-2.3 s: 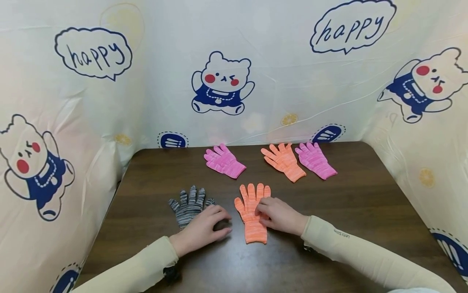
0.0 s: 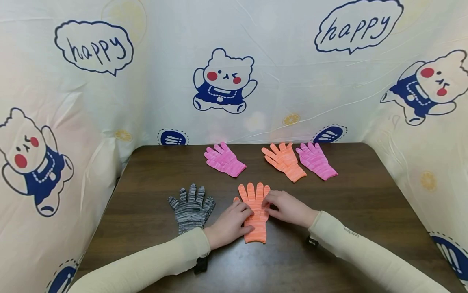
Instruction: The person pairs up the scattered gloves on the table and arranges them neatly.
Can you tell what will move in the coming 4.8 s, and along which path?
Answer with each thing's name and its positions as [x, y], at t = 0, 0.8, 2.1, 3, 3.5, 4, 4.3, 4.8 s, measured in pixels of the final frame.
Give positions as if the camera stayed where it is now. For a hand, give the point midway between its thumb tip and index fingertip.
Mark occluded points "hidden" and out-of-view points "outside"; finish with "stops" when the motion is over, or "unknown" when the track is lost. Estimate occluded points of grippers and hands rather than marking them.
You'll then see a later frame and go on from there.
orange knit glove: [285, 162] [285, 162] [286, 163] [289, 169] [292, 183] [294, 201] [296, 210] [294, 213]
right hand: [257, 211] [270, 182] [276, 167] [283, 170] [286, 184] [288, 201] [288, 210] [286, 214]

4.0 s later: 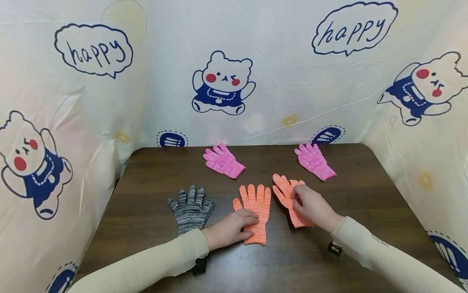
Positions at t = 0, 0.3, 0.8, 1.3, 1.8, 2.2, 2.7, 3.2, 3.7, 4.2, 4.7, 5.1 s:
orange knit glove: [293, 201] [295, 210] stops
left hand: [250, 228] [250, 228] [250, 228] [250, 228] [250, 228] [250, 229] [250, 228] [259, 226] [278, 233] [287, 241] stops
right hand: [287, 202] [287, 210] [285, 215] [285, 212] [284, 212] [285, 212] [286, 206] [288, 198] [289, 188] [284, 187] stops

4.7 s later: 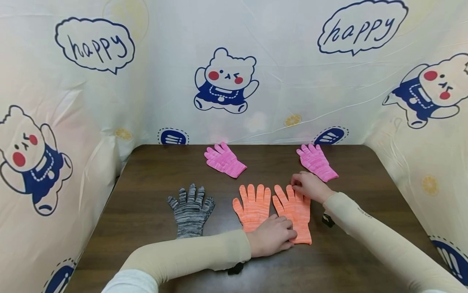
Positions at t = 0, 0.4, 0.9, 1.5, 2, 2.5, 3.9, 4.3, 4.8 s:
orange knit glove: [295, 213] [295, 213] [295, 214] [295, 210] [288, 208] [276, 208] [256, 213] stops
left hand: [288, 244] [287, 245] [287, 244] [285, 241] [278, 239] [264, 239] [245, 244] stops
right hand: [286, 188] [284, 187] [285, 188] [289, 183] [283, 178] [272, 179] [252, 183] [250, 185] [246, 186]

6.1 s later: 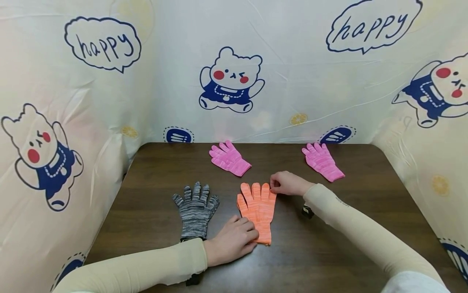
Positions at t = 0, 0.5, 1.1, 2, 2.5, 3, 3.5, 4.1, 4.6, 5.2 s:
left hand: [250, 244] [250, 243] [257, 236] [259, 240] [259, 240] [259, 240] [258, 239] [258, 239] [254, 224] [251, 186]
right hand: [265, 190] [269, 190] [269, 187] [261, 187] [260, 186] [263, 188] [261, 208] [257, 218] stops

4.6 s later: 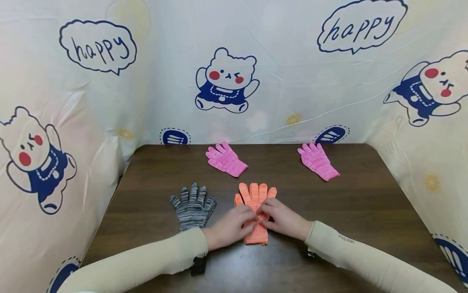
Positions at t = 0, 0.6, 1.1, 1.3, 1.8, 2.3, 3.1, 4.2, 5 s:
left hand: [251, 223] [248, 186] [245, 183] [243, 182] [245, 184] [237, 185] [239, 187] [231, 198] [231, 199]

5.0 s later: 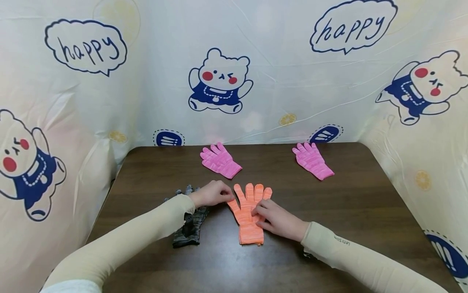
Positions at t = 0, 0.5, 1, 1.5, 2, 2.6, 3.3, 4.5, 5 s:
left hand: [227, 201] [225, 200] [226, 200] [223, 199] [234, 207] [241, 229] [246, 238] stops
right hand: [247, 221] [247, 221] [247, 222] [247, 222] [247, 222] [248, 221] [249, 220] [260, 193] [261, 193]

